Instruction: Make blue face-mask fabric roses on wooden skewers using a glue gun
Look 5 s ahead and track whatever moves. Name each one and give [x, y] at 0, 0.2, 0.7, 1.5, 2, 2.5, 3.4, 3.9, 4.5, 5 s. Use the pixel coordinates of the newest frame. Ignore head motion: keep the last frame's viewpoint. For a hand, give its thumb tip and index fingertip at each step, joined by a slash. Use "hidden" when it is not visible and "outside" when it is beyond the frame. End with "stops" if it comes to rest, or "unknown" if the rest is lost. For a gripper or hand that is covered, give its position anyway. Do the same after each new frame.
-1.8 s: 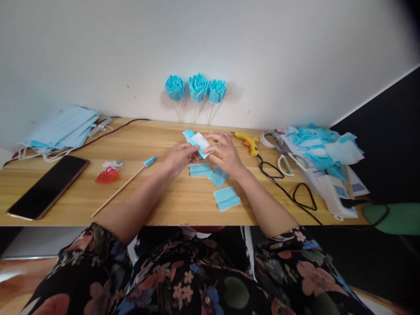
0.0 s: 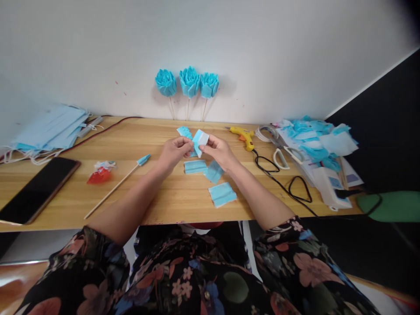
small blue and white mask fabric petal: [199, 142] [200, 142] [199, 146] [198, 148] [197, 148] [198, 145] [197, 146] [193, 140] stops
yellow hot glue gun: [243, 135] [243, 135] [243, 135] [243, 135] [243, 135] [243, 135] [243, 135] [242, 134] [240, 109] [238, 113]
left hand: [196, 143]/[192, 148] [198, 141]/[195, 150] [198, 146]/[194, 155] [198, 144]/[193, 154] [197, 144]/[194, 151] [195, 142]/[194, 148] [196, 147]/[194, 149] [193, 138]/[188, 145] [192, 137]/[185, 145] [189, 139]/[181, 152]
right hand: [198, 147]/[197, 141] [197, 147]/[197, 141] [203, 140]/[201, 134] [204, 146]/[200, 145] [203, 146]/[198, 144] [196, 147]/[195, 134] [206, 149]/[197, 132] [243, 142]/[249, 142] [236, 123]/[239, 120] [237, 129]/[225, 124]

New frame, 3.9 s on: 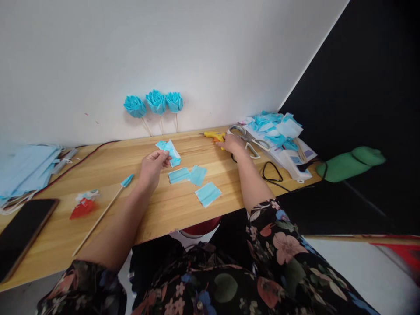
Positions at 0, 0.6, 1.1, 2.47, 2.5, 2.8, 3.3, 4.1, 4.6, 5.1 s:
small blue and white mask fabric petal: [171, 151] [169, 148] [170, 150] [167, 150] [167, 150] [167, 151] [167, 150] [162, 146] stops
yellow hot glue gun: [216, 136] [204, 117] [202, 122] [192, 140] [192, 140] [193, 139] [192, 141] stops
left hand: [170, 150]/[168, 156] [168, 149]/[165, 157] [165, 151]/[162, 164] [164, 151]/[160, 163] [163, 151]/[160, 164] [165, 150]/[160, 163] [165, 148]/[159, 161] [161, 145]/[155, 157] stops
right hand: [218, 143]/[224, 142] [205, 129]/[207, 126] [205, 134]/[196, 132] [195, 145]/[194, 155] [195, 145]/[194, 155] [195, 144]/[195, 155] [194, 146]/[197, 158] [194, 146]/[194, 156] [194, 148]/[196, 158] [193, 150]/[197, 160]

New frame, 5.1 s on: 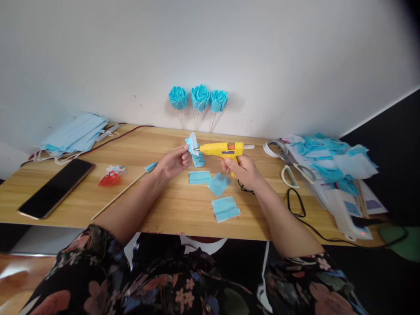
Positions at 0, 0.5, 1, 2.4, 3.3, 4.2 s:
small blue and white mask fabric petal: [193, 144] [192, 144] [187, 140] [204, 151] [209, 154] [210, 155]
yellow hot glue gun: [224, 151] [224, 151] [225, 152] [243, 150] stops
left hand: [191, 143]/[184, 154] [191, 142]/[182, 154] [186, 139]/[178, 150] [201, 152]/[193, 162] [208, 157]/[201, 166] [208, 159]/[203, 167]
right hand: [225, 159]/[224, 169] [223, 160]/[226, 170] [228, 158]/[222, 170] [213, 158]/[205, 155] [208, 160]/[213, 165] [211, 160]/[213, 164]

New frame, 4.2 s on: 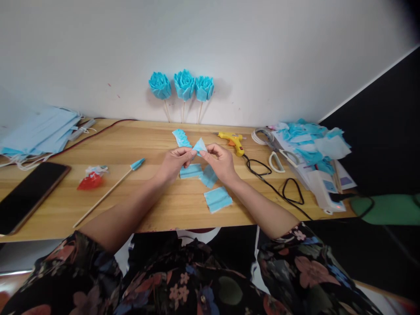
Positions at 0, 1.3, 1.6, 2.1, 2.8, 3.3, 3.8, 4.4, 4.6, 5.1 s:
small blue and white mask fabric petal: [199, 147] [203, 157] [203, 157] [201, 156] [202, 160] [199, 152] [200, 150] [199, 151] [200, 153] [203, 153]
right hand: [200, 151]/[203, 155] [200, 151]/[199, 153] [198, 153]/[205, 159] [214, 141]/[202, 139] [204, 150]/[204, 138] [216, 138]/[209, 137] [201, 153]/[205, 156] [205, 148]/[204, 153] [200, 153]/[201, 156] [202, 152]/[207, 158]

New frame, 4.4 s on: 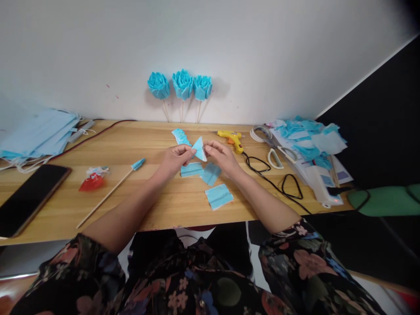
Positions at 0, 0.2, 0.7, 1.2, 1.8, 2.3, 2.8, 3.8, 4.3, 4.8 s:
left hand: [198, 150]/[191, 158] [199, 152]/[193, 159] [199, 152]/[195, 159] [196, 151]/[192, 158] [193, 141]/[195, 153] [196, 149]/[193, 154] [200, 151]/[195, 158] [196, 149]/[191, 155] [196, 148]/[189, 155] [193, 145]/[187, 154]
right hand: [205, 146]/[204, 151] [200, 151]/[202, 155] [202, 150]/[207, 156] [207, 143]/[201, 148] [208, 151]/[201, 147] [208, 144]/[203, 136] [203, 149]/[200, 140] [198, 155]/[195, 141] stops

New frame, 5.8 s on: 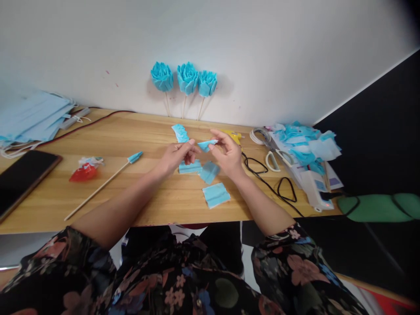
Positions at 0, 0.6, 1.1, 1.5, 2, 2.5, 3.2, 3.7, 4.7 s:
small blue and white mask fabric petal: [207, 144] [199, 143] [202, 149] [203, 148] [201, 149] [198, 148] [202, 152] [200, 153] [190, 137]
left hand: [197, 138]/[199, 153] [195, 143]/[190, 150] [199, 148]/[194, 154] [198, 142]/[193, 154] [200, 150]/[194, 153] [195, 146]/[190, 150] [201, 151]/[195, 155] [203, 152]/[197, 154] [190, 136]/[182, 142]
right hand: [209, 145]/[208, 131] [213, 141]/[207, 130] [202, 149]/[198, 136] [202, 148]/[201, 132] [203, 145]/[200, 134] [214, 135]/[205, 132] [203, 148]/[202, 133] [203, 147]/[199, 135] [233, 141]/[239, 136]

